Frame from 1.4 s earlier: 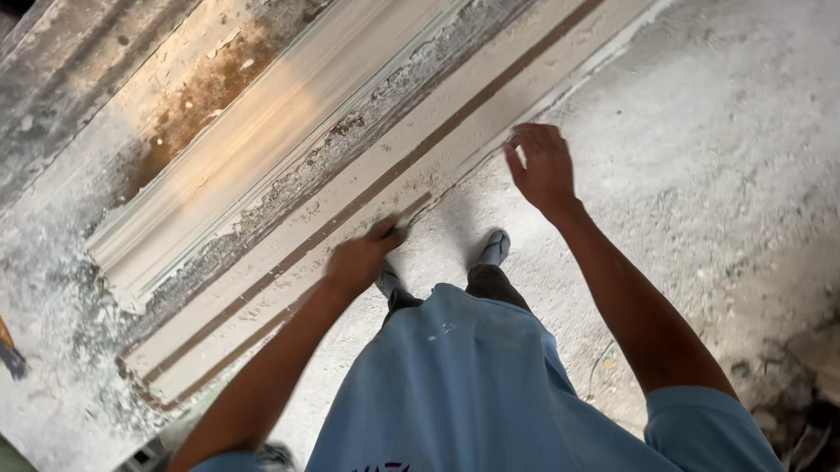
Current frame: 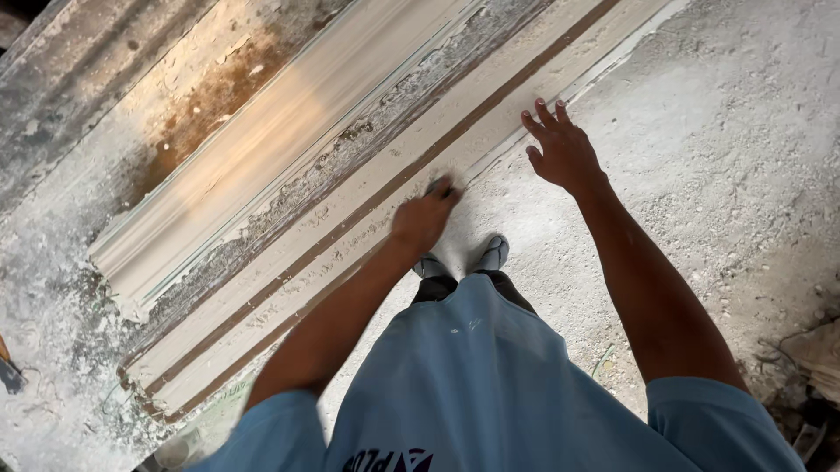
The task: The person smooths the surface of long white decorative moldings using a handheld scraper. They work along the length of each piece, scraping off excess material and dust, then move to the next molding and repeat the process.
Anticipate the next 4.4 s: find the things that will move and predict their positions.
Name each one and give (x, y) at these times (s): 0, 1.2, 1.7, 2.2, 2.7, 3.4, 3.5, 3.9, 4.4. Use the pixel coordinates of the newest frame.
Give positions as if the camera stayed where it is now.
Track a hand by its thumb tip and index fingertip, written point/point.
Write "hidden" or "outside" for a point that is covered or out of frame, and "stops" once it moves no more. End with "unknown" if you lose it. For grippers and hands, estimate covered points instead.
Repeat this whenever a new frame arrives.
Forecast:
small dark-handled scraper: (440, 189) (472, 155) (487, 165) (522, 148) (508, 147) (450, 193) (488, 161) (505, 151) (455, 192)
left hand: (439, 208)/(459, 192) (465, 179)/(488, 167) (474, 190)/(508, 172) (511, 172)/(539, 155) (499, 171)/(529, 156) (445, 211)/(476, 191) (476, 188)/(509, 166) (498, 175)/(523, 157) (440, 219)/(473, 197)
right hand: (530, 148)/(526, 111) (548, 135)/(531, 104) (634, 110)/(652, 58) (636, 115)/(639, 65) (633, 116)/(633, 70) (639, 116)/(628, 73) (646, 113)/(629, 71) (646, 111)/(630, 69) (644, 102)/(625, 64)

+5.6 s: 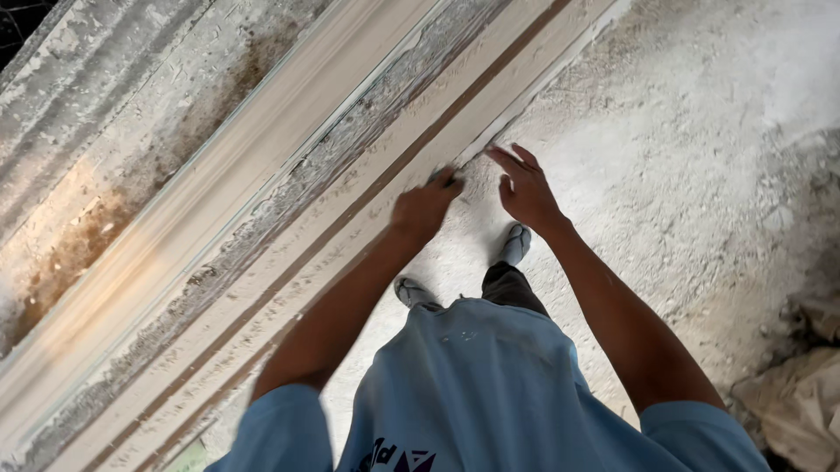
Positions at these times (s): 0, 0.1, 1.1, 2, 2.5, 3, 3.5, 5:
small dark-handled scraper: (442, 178) (432, 194) (519, 138) (506, 163) (497, 169) (515, 138) (598, 80) (560, 132)
left hand: (436, 203)/(459, 186) (418, 222)/(450, 203) (517, 160)/(539, 146) (498, 188)/(532, 165) (493, 191)/(519, 172) (505, 163)/(535, 143) (594, 103)/(610, 85) (550, 155)/(582, 134)
right hand: (506, 181)/(486, 153) (530, 174)/(515, 145) (628, 111)/(611, 69) (637, 107)/(614, 63) (655, 85)/(653, 37) (663, 88)/(646, 48) (677, 82)/(657, 51) (761, 26)/outside

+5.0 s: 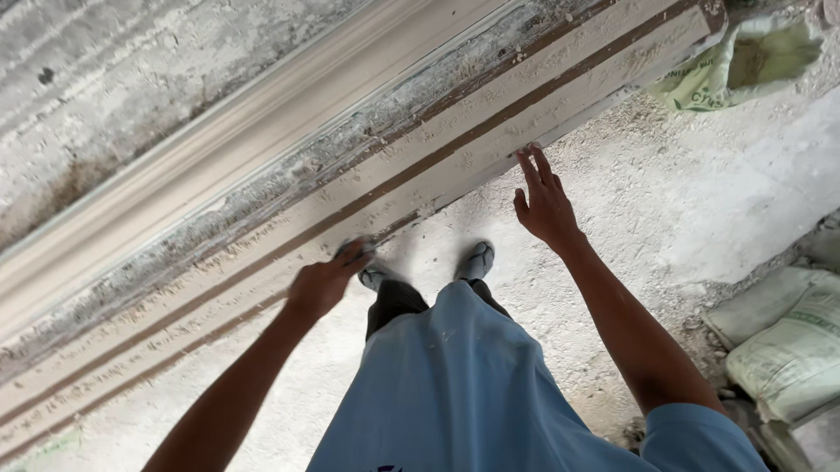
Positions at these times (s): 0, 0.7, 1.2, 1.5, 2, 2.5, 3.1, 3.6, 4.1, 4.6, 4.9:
small dark-handled scraper: (352, 252) (352, 257) (379, 237) (457, 193) (444, 194) (456, 184) (435, 192) (490, 162) (483, 172) (490, 172) (459, 183)
left hand: (340, 272)/(373, 256) (343, 276)/(379, 259) (374, 255)/(400, 237) (456, 217)/(476, 196) (440, 221)/(463, 197) (441, 213)/(472, 191) (434, 211)/(462, 193) (480, 185)/(506, 164) (477, 194)/(504, 179) (481, 190)/(515, 174) (454, 204)/(486, 183)
right hand: (520, 191)/(520, 152) (546, 147)/(559, 106) (542, 150)/(555, 108) (548, 150)/(562, 111) (547, 137)/(561, 99) (542, 145)/(553, 108) (569, 125)/(571, 94) (570, 127)/(572, 96) (576, 126)/(575, 97) (581, 124)/(580, 96) (590, 121)/(579, 94)

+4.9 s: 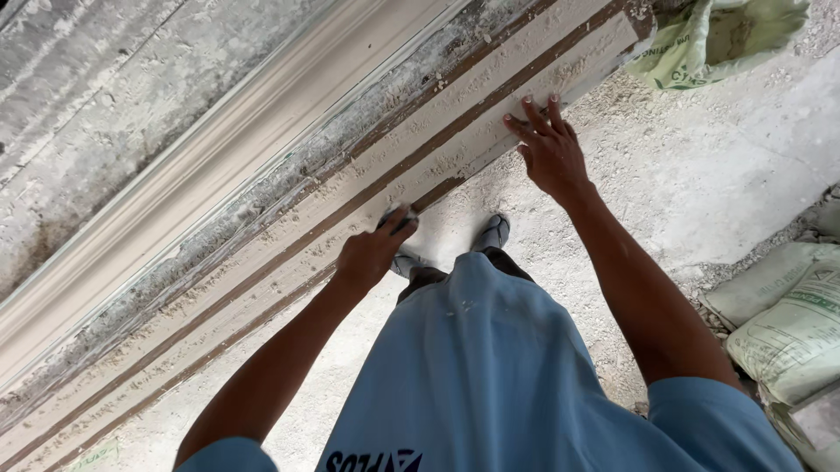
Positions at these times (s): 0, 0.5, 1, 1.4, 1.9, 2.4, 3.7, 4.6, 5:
small dark-handled scraper: (392, 220) (426, 203) (428, 199) (474, 171) (487, 161) (506, 147) (533, 140) (568, 121) (548, 133)
left hand: (390, 241)/(420, 218) (421, 222)/(450, 205) (414, 223)/(448, 204) (465, 193)/(492, 175) (481, 183)/(503, 165) (504, 171)/(523, 153) (520, 166)/(553, 144) (551, 151)/(586, 124) (536, 156)/(569, 134)
right hand: (523, 146)/(508, 120) (557, 146)/(546, 115) (594, 106)/(620, 65) (587, 107)/(602, 65) (604, 120)/(598, 73) (611, 124)/(606, 81) (643, 97)/(629, 107) (655, 72)/(637, 69) (668, 63)/(645, 70)

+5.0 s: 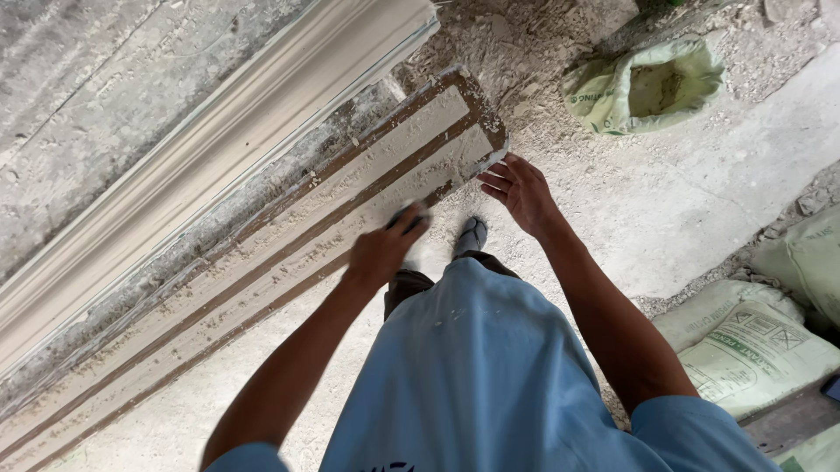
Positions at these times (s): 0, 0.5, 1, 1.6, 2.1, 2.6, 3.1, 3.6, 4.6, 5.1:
small dark-handled scraper: (406, 219) (427, 195) (457, 187) (474, 194) (448, 202) (451, 198) (374, 282) (407, 267) outside outside
left hand: (395, 240)/(425, 221) (420, 222)/(447, 202) (446, 211)/(472, 195) (460, 213)/(485, 204) (451, 215)/(473, 202) (443, 220)/(462, 208) (382, 287)/(378, 282) (413, 270)/(411, 264) outside outside
right hand: (513, 158)/(500, 158) (519, 157)/(496, 156) (520, 165)/(501, 166) (528, 173)/(511, 173) (543, 161)/(513, 163) (521, 187)/(520, 185) (523, 213)/(514, 205) (501, 224)/(503, 219) (287, 458)/(294, 448) outside

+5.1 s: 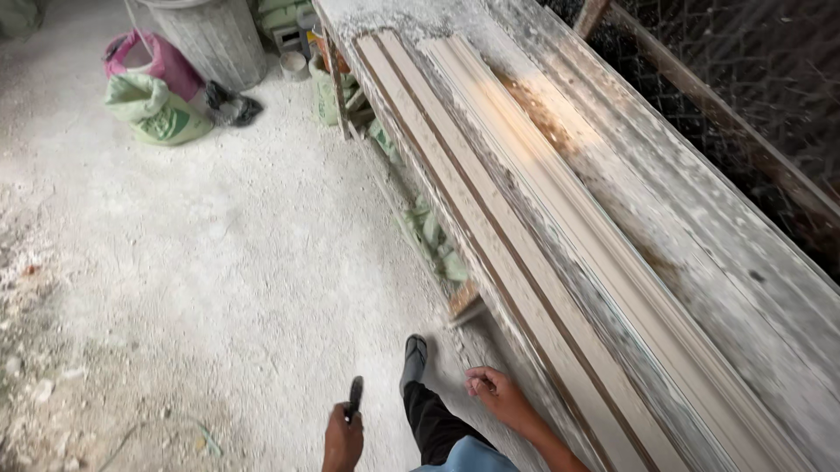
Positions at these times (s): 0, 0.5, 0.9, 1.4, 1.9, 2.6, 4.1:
small dark-handled scraper: (353, 400) (354, 191) (384, 39) outside (409, 2) (426, 23) (413, 6)
left hand: (357, 409)/(350, 403) (355, 178)/(359, 191) (378, 41)/(379, 41) (396, 2)/(400, 1) (400, 6)/(403, 5) (419, 20)/(421, 25) (402, 12)/(407, 9)
right hand: (476, 379)/(467, 373) (461, 163)/(458, 164) (448, 52)/(449, 56) outside outside/(434, 1) outside (433, 9)/(439, 14)

